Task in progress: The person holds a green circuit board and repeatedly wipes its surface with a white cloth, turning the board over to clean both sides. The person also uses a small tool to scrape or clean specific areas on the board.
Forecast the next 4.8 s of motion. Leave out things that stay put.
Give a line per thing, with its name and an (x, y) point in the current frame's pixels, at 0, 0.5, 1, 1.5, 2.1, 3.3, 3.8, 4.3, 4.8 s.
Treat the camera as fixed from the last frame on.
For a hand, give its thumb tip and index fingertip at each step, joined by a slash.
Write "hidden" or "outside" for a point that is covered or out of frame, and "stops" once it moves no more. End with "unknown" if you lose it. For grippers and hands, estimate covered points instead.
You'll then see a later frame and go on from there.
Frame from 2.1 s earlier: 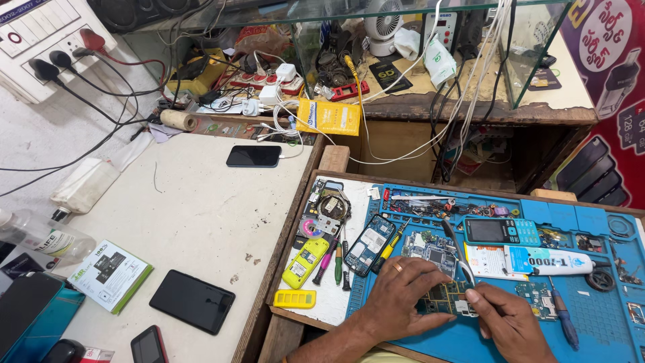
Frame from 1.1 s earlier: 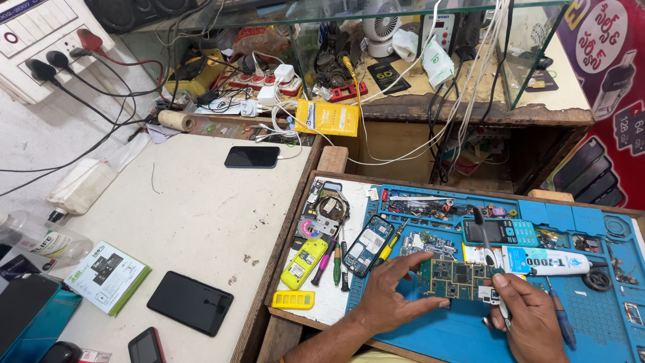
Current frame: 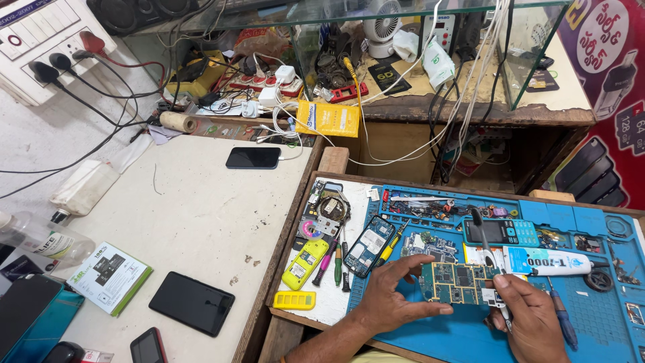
green circuit board with gold outlines: (462, 283) (460, 281) (425, 247) (424, 244) (434, 247) (463, 283) (457, 277) (460, 282) (454, 292)
black and white toothbrush: (490, 262) (490, 260) (495, 261) (460, 286) (455, 287) (502, 262) (508, 259) (508, 258) (492, 263)
left hand: (445, 317)/(433, 259) (446, 310)/(432, 254) (416, 260)/(401, 226) (412, 258)/(398, 226) (417, 262)/(407, 232) (447, 309)/(438, 255) (440, 299)/(430, 254) (438, 299)/(434, 257) (433, 306)/(433, 261)
right hand: (501, 279)/(485, 287) (502, 281)/(485, 287) (493, 290)/(479, 270) (467, 313)/(461, 281) (467, 316)/(457, 287) (505, 288)/(495, 295) (505, 290)/(496, 272) (488, 310)/(495, 271) (468, 331)/(476, 278)

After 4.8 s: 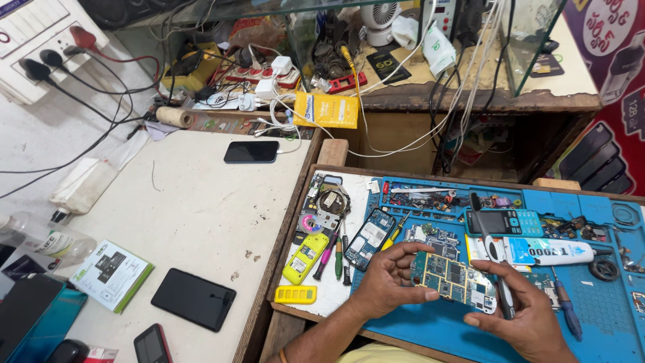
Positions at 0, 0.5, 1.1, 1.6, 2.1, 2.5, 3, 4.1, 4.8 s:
right hand: (468, 320)/(475, 267) (466, 317)/(474, 269) (463, 316)/(477, 267) (457, 314)/(467, 268) (457, 311)/(472, 262) (458, 310)/(474, 265) (459, 310)/(476, 267) stops

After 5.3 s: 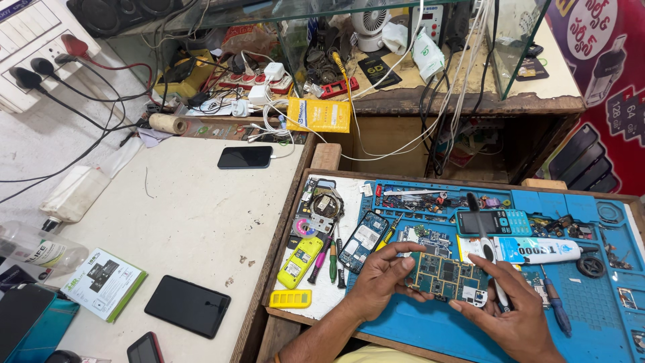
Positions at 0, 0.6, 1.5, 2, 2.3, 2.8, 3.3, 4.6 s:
green circuit board with gold outlines: (447, 278) (427, 242) (420, 231) (419, 227) (425, 231) (433, 242) (423, 228) (426, 236)
black and white toothbrush: (488, 251) (502, 247) (472, 267) (454, 273) (450, 275) (460, 272) (453, 273) (482, 253)
left hand: (410, 258)/(425, 250) (392, 242)/(402, 229) (390, 240)/(392, 227) (391, 242)/(391, 228) (392, 244)/(395, 229) (399, 248)/(403, 234) (388, 240)/(391, 227) (396, 246)/(406, 231)
right hand: (456, 306)/(471, 256) (480, 283)/(486, 249) (470, 291)/(471, 259) (464, 295)/(455, 271) (459, 297)/(456, 272) (463, 294)/(458, 269) (465, 302)/(453, 276) (486, 277)/(489, 253)

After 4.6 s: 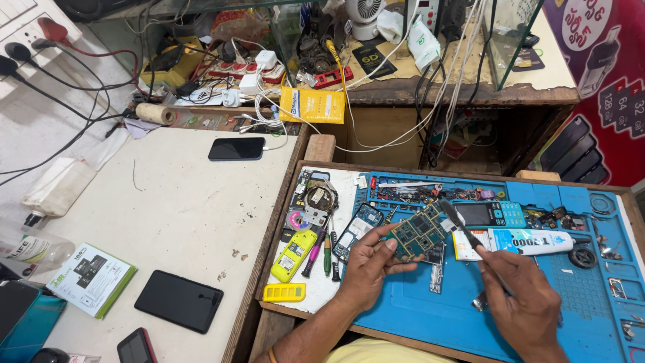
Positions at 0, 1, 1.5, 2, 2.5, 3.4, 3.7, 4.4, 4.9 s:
green circuit board with gold outlines: (423, 230) (428, 229) (414, 215) (417, 226) (418, 226) (423, 230) (422, 229) (419, 222) (429, 228)
black and white toothbrush: (479, 247) (469, 262) (450, 268) (459, 255) (456, 261) (463, 255) (456, 262) (445, 267) (448, 267)
left hand: (393, 240)/(403, 225) (393, 241)/(404, 224) (383, 232)/(391, 217) (400, 249)/(395, 229) (391, 239)/(396, 218) (395, 240)/(406, 218) (396, 243)/(407, 220) (390, 236)/(403, 219) (398, 242)/(412, 226)
right hand: (482, 270)/(485, 247) (473, 279)/(470, 257) (462, 292)/(453, 268) (469, 281)/(464, 256) (465, 287)/(458, 262) (470, 275)/(470, 254) (462, 284)/(459, 258) (452, 285)/(450, 258) (454, 285)/(451, 258)

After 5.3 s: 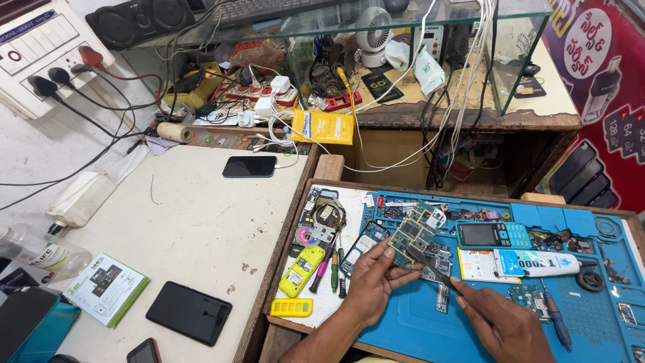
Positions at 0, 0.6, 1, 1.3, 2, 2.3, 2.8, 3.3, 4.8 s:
green circuit board with gold outlines: (416, 233) (422, 237) (434, 250) (415, 242) (409, 250) (414, 256) (407, 251) (404, 249) (454, 288)
black and white toothbrush: (453, 285) (451, 287) (460, 277) (459, 278) (465, 270) (453, 283) (442, 287) (439, 292) (494, 265)
left hand: (391, 249)/(405, 236) (394, 252)/(407, 238) (401, 258)/(418, 248) (383, 246)/(401, 244) (377, 254)/(395, 247) (376, 258)/(392, 251) (369, 253)/(385, 248) (367, 251)/(384, 248) (424, 304)/(434, 301)
right hand: (459, 305)/(455, 277) (454, 308)/(450, 281) (470, 305)/(465, 275) (468, 307)/(462, 275) (473, 298)/(473, 267) (457, 308)/(454, 278) (452, 315)/(444, 287) (454, 318)/(440, 293) (482, 299)/(479, 289)

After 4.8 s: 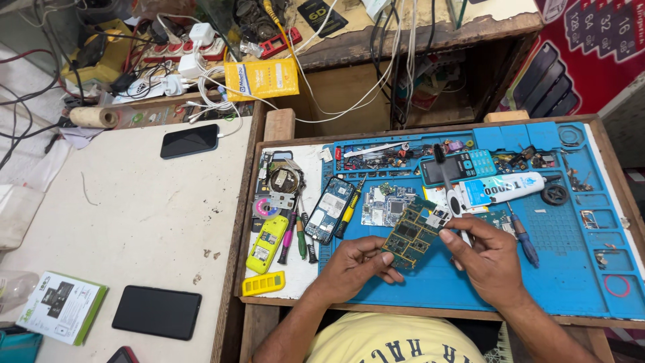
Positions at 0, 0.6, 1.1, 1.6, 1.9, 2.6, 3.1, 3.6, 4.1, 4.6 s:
green circuit board with gold outlines: (417, 233) (397, 239) (396, 248) (400, 246) (400, 250) (399, 256) (401, 255) (399, 254) (409, 239) (402, 242)
black and white toothbrush: (453, 202) (443, 203) (438, 209) (441, 208) (443, 208) (438, 212) (438, 212) (437, 211) (452, 202) (446, 204)
left hand: (389, 256)/(400, 249) (362, 236)/(375, 227) (362, 237)/(376, 233) (363, 235)/(370, 211) (399, 299)/(394, 219) (400, 284)/(396, 231) (405, 285)/(404, 229) (402, 282)/(402, 229) (385, 272)/(379, 214) (376, 275)/(377, 220)
right hand: (446, 237)/(442, 229) (433, 268)/(432, 221) (418, 276)/(420, 221) (425, 275)/(426, 221) (426, 279)/(427, 224) (420, 278)/(419, 225) (423, 279)/(422, 227) (421, 277)/(422, 224) (436, 264)/(438, 217) (429, 268)/(432, 220)

